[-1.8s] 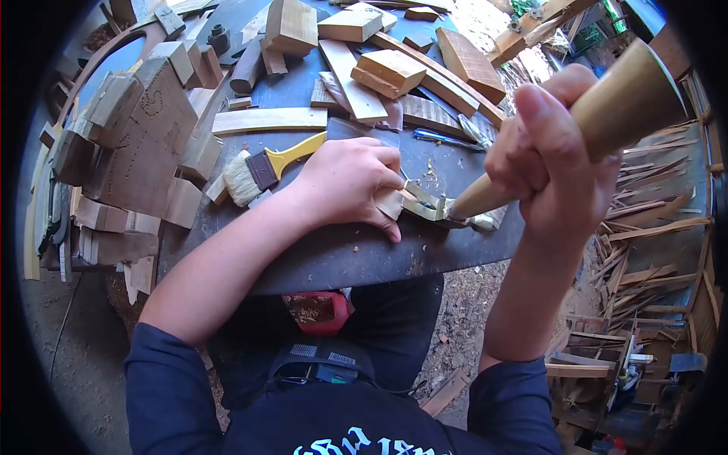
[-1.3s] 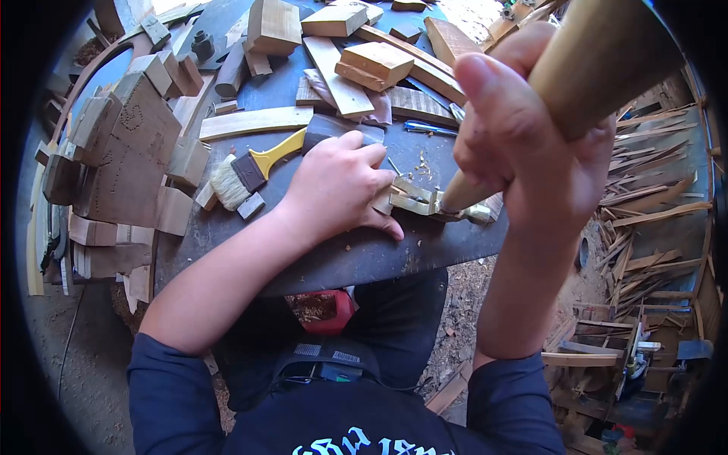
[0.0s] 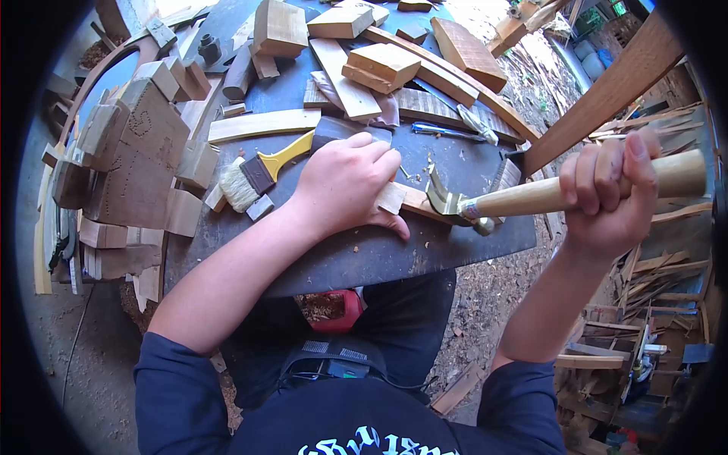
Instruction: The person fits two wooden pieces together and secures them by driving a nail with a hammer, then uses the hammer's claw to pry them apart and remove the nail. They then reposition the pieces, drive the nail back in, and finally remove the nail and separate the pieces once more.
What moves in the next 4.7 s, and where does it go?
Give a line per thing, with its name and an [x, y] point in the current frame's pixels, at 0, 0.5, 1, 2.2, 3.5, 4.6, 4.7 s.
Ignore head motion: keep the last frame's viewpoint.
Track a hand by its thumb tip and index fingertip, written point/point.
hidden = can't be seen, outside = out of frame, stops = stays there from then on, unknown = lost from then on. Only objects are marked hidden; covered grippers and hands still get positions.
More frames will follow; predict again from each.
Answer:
claw hammer with wooden handle: [529, 197] [515, 187] [486, 170] [496, 161] [487, 171] [479, 145] [508, 179]
short thin wooden slat: [390, 198] [394, 193] [389, 201] [393, 191] [391, 192] [406, 206] [405, 205]
left hand: [403, 233]/[379, 175] [403, 232]/[381, 174] [402, 236]/[381, 173] [401, 230]/[382, 168] [402, 225]/[381, 168] [410, 227]/[380, 191] [409, 225]/[380, 189]
right hand: [642, 139]/[632, 158] [559, 64]/[568, 114] [495, 41]/[513, 73] [508, 53]/[516, 66] [545, 66]/[548, 96] outside/[487, 12] [597, 84]/[587, 130]

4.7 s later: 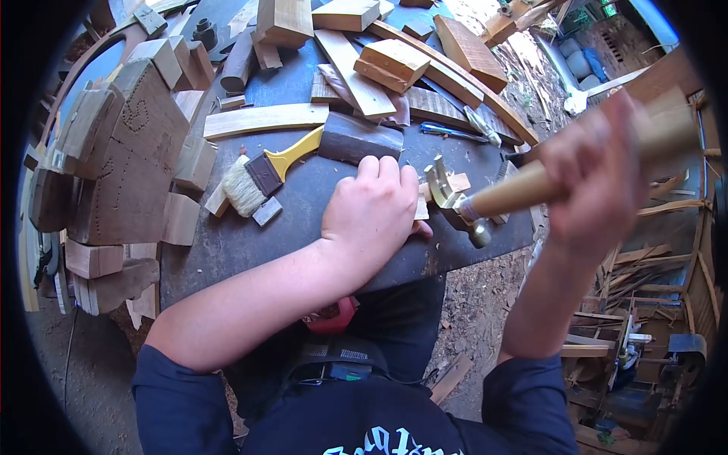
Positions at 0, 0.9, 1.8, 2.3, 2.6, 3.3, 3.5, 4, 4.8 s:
claw hammer with wooden handle: [526, 188] [558, 231] [533, 185] [577, 276] [498, 237] [464, 221] stops
long narrow wooden block: [425, 190] [438, 195] [427, 202] [446, 232] [456, 237] [506, 254] [499, 249] [496, 247] [433, 313]
short thin wooden slat: [420, 208] [420, 215] [410, 212] [420, 220] [427, 227] [444, 306] [453, 317] [452, 316] [422, 299]
thin metal nail: hidden hidden hidden hidden hidden hidden [479, 257] [477, 259] [440, 280]
left hand: [422, 227]/[395, 192] [421, 213]/[407, 190] [400, 208]/[406, 192] [428, 242]/[431, 220] [440, 233]/[448, 230] [478, 256]/[472, 251] [460, 258]/[451, 255] [467, 263]/[453, 269] [434, 287]/[411, 299]
right hand: [627, 121]/[613, 158] [639, 192]/[629, 205] [622, 104]/[613, 125] [614, 331]/[608, 305] [510, 289]/[532, 270] [484, 282]/[485, 245] [499, 274]/[474, 256] [490, 272]/[471, 259] [422, 307]/[446, 291]

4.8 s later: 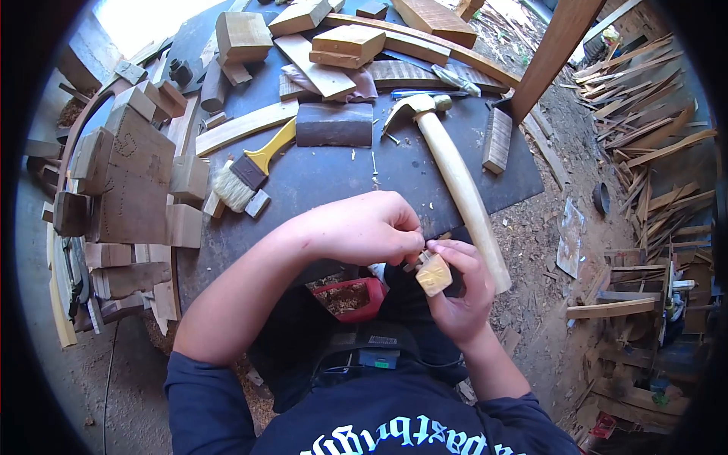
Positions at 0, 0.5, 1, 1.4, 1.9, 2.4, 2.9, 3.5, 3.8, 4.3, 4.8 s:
claw hammer with wooden handle: [455, 176] [455, 176] [455, 176] [455, 176] [452, 166] [466, 169] [484, 212] [453, 268] [441, 245] [431, 229] [423, 230]
long narrow wooden block: [433, 274] [414, 271] [409, 275] [407, 275] [340, 250] [359, 154] [421, 195] [385, 174] [415, 126] [423, 120] [412, 131]
short thin wooden slat: [419, 262] [460, 241] [457, 234] [458, 235] [372, 290] [385, 210] [417, 271] [377, 251] hidden hidden hidden
thin metal nail: [428, 235] [418, 251] [417, 249] [418, 251] [381, 270] [394, 165] [454, 235] hidden hidden hidden hidden
left hand: [424, 244]/[404, 262] [423, 290]/[382, 267] [424, 277]/[411, 272] [424, 277]/[413, 279] [364, 272]/[357, 223] [367, 152]/[359, 91] [435, 227]/[456, 125] [352, 174]/[385, 155] [403, 112]/[367, 132] [438, 91]/[368, 145] [426, 124]/[361, 160]
right hand: [423, 270]/[441, 248] [428, 273]/[429, 254] [434, 272]/[433, 249] [435, 272]/[433, 251] [470, 204]/[483, 177] [471, 221]/[484, 187] [492, 312]/[489, 244] [470, 353]/[438, 293] [443, 305]/[425, 266] [414, 272]/[426, 256] [436, 301]/[440, 291]

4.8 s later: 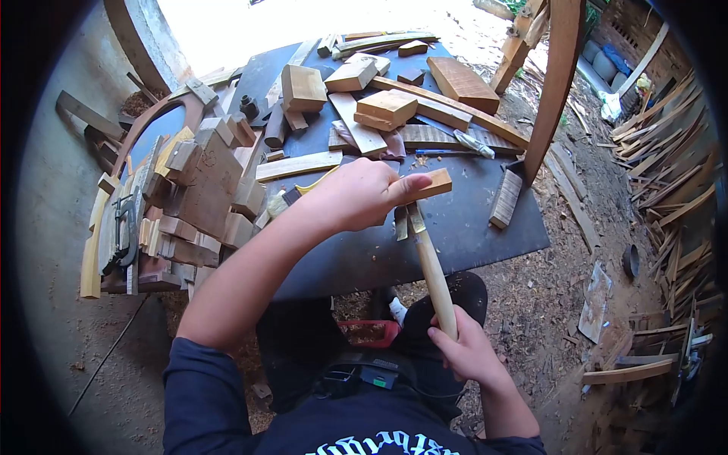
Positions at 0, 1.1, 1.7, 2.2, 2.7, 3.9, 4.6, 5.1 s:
claw hammer with wooden handle: [433, 273] [437, 281] [481, 257] [461, 242] [475, 248] [511, 247] [475, 251] [458, 246]
long narrow wooden block: [421, 187] [383, 190] [399, 212] [427, 175] [430, 184] [381, 147] [382, 169] [360, 172]
short thin wooden slat: hidden [346, 245] [368, 282] hidden hidden [364, 207] [354, 234] [340, 234]
thin metal nail: hidden hidden [404, 233] hidden hidden hidden [387, 200] [370, 206]
left hand: [428, 182]/[383, 206] [383, 180]/[389, 194] [399, 199]/[412, 205] [426, 166]/[411, 175] [429, 171]/[416, 187] [388, 149]/[386, 149] [367, 141]/[401, 159] [339, 136]/[379, 159]
right hand: [430, 330]/[436, 323] [432, 336]/[439, 323] [459, 305]/[464, 288] [462, 289]/[472, 263] [473, 284]/[479, 266] [468, 292]/[489, 252] [470, 259]/[419, 248] [458, 230]/[396, 235]

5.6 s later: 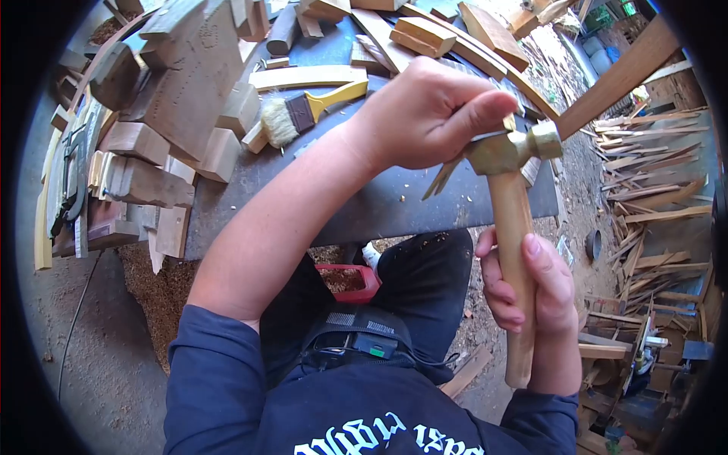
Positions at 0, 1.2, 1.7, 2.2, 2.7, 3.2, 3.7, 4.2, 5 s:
claw hammer with wooden handle: [513, 227] [491, 254] [490, 282] [493, 229] [488, 189] [468, 194] [465, 182] stops
long narrow wooden block: [483, 127] [498, 157] [368, 58] [440, 80] [371, 133] [352, 136] [396, 84] [382, 91] [375, 87]
short thin wooden slat: hidden hidden [370, 111] [373, 135] [376, 152] [359, 158] [411, 151] [396, 139] [402, 129]
left hand: [509, 104]/[466, 127] [517, 142]/[485, 148] [458, 56]/[458, 67] [445, 27]/[428, 87] [451, 17]/[435, 65] [423, 45]/[412, 39] outside/[420, 24] outside/[398, 22] outside/[359, 20]
right hand: [532, 228]/[477, 250] [519, 259]/[475, 282] [511, 288]/[476, 307] [511, 208]/[482, 222] [475, 198]/[463, 172] [451, 205]/[454, 175] [468, 161]/[479, 137] [384, 147]/[412, 126] [391, 169]/[408, 114]

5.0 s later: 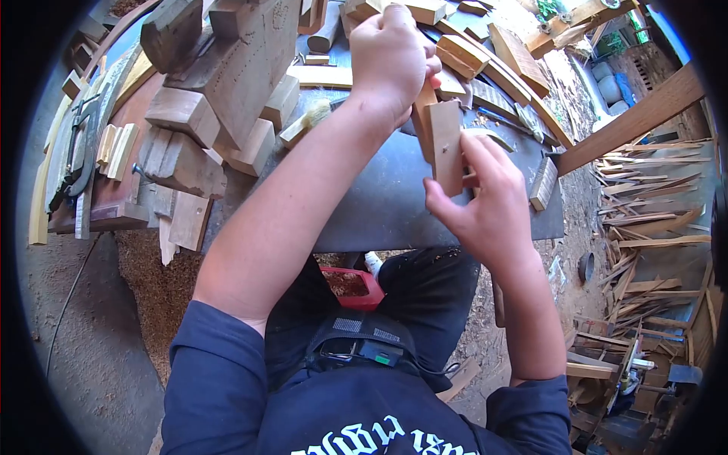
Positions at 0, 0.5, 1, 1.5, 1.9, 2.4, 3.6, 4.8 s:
long narrow wooden block: [423, 102] [431, 131] [418, 154] [455, 138] [447, 105] [467, 116] [464, 127] [472, 135]
short thin wooden slat: [446, 148] [427, 184] [395, 202] [439, 222] [454, 191] [451, 192] [438, 177] [465, 178]
left hand: [396, 7]/[417, 34] [449, 58]/[450, 91] [476, 85]/[460, 111] [468, 50]/[487, 93] [422, 14]/[458, 56] [443, 23]/[473, 68] [511, 67]/[489, 83] [506, 119]/[491, 92]
right hand: [432, 184]/[452, 133] [429, 229]/[432, 166] [431, 231]/[434, 200] [438, 245]/[476, 226] [441, 224]/[466, 228] [434, 209]/[460, 209] [420, 207]/[426, 194] [455, 216]/[446, 199]

